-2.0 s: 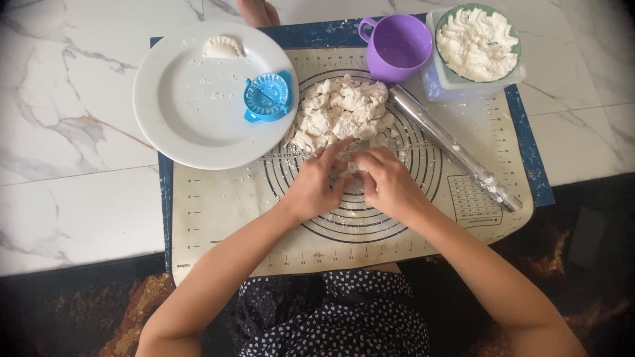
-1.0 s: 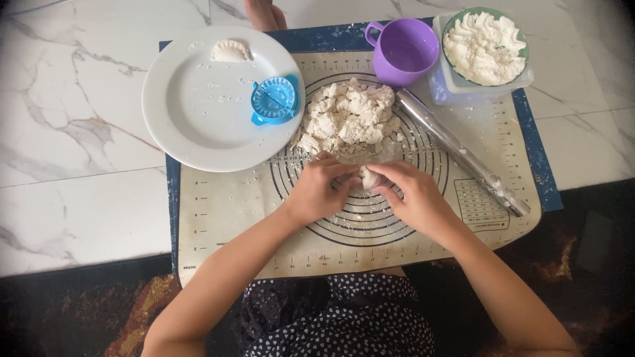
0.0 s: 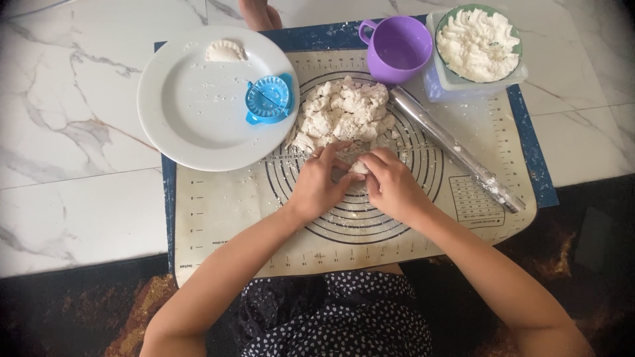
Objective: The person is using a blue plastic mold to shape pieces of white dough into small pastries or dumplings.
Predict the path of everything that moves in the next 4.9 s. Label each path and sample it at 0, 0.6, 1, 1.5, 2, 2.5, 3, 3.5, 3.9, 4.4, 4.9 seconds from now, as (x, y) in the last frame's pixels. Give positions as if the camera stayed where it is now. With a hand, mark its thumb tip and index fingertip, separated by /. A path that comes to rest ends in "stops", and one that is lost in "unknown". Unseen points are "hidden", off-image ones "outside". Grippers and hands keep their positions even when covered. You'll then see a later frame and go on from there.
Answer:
small piece of white dough: (358, 169) (364, 178) (365, 179) (360, 173) (358, 169) (354, 173) (355, 176) (354, 172) (354, 169) stops
left hand: (359, 178)/(350, 144) (358, 179)/(353, 165) (359, 188)/(357, 170) (355, 176)/(354, 168) (348, 167)/(349, 169) (338, 171)/(347, 163) (349, 180)/(350, 163) (352, 176)/(343, 167) (350, 172)/(343, 166) (349, 171)/(348, 151) (343, 173)/(345, 162)
right hand: (374, 172)/(358, 161) (374, 191)/(368, 165) (374, 188)/(366, 168) (369, 179)/(361, 165) (369, 169)/(360, 161) (368, 176)/(357, 170) (366, 182)/(358, 168) (363, 177)/(360, 170) (365, 172)/(360, 168) (362, 164)/(352, 154) (359, 167)/(352, 156)

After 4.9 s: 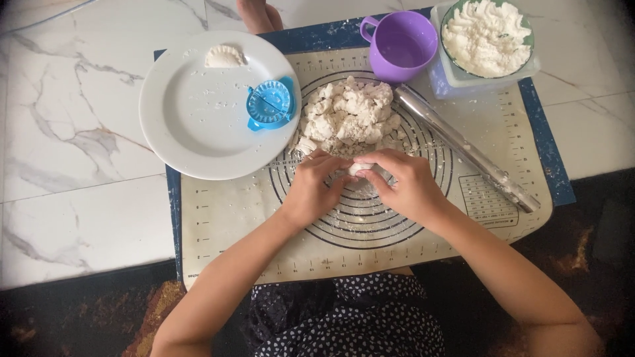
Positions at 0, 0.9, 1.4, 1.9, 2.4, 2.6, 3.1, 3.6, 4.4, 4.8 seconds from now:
left hand: (350, 177)/(352, 166) (348, 171)/(348, 159) (357, 189)/(353, 164) (350, 181)/(352, 173) (349, 181)/(351, 174) (352, 183)/(350, 171) (355, 182)/(352, 168) (352, 175)/(351, 173) (347, 178)/(351, 151) (351, 174)/(350, 150)
right hand: (367, 172)/(360, 160) (360, 182)/(358, 140) (365, 188)/(362, 158) (362, 179)/(362, 173) (365, 174)/(360, 171) (367, 182)/(358, 169) (366, 180)/(363, 171) (368, 176)/(368, 173) (367, 171)/(355, 157) (369, 171)/(358, 151)

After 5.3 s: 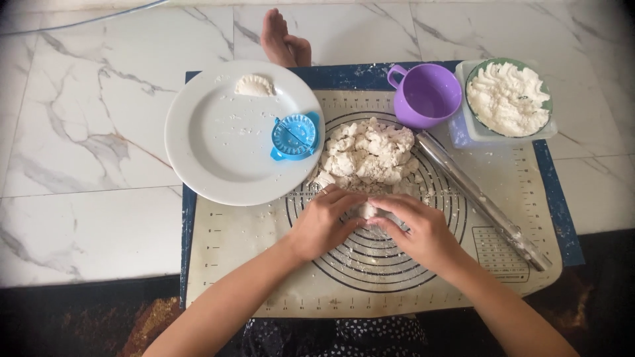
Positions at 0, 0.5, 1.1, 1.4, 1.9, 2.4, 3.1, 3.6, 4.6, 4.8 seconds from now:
left hand: (367, 221)/(367, 199) (367, 217)/(364, 203) (361, 215)/(363, 194) (363, 221)/(364, 204) (366, 233)/(370, 210) (365, 228)/(368, 215) (366, 224)/(363, 213) (366, 234)/(365, 209) (362, 222)/(365, 215) (361, 221)/(363, 216)
right hand: (382, 218)/(374, 204) (378, 214)/(369, 213) (377, 219)/(369, 208) (383, 220)/(374, 205) (383, 232)/(375, 209) (381, 223)/(378, 216) (379, 226)/(373, 217) (384, 225)/(378, 210) (376, 216)/(371, 217) (374, 219)/(368, 214)

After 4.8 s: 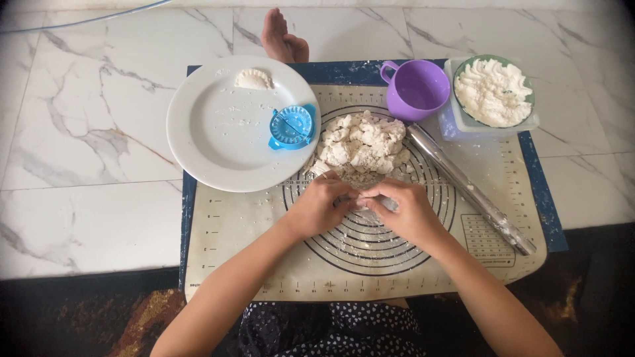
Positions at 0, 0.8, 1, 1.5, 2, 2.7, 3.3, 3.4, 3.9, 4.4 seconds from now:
left hand: (355, 205)/(357, 200) (357, 211)/(352, 187) (354, 209)/(350, 192) (347, 206)/(346, 198) (348, 201)/(345, 188) (358, 214)/(355, 195) (361, 219)/(354, 194) (360, 217)/(352, 190) (356, 213)/(356, 189) (357, 209)/(354, 183)

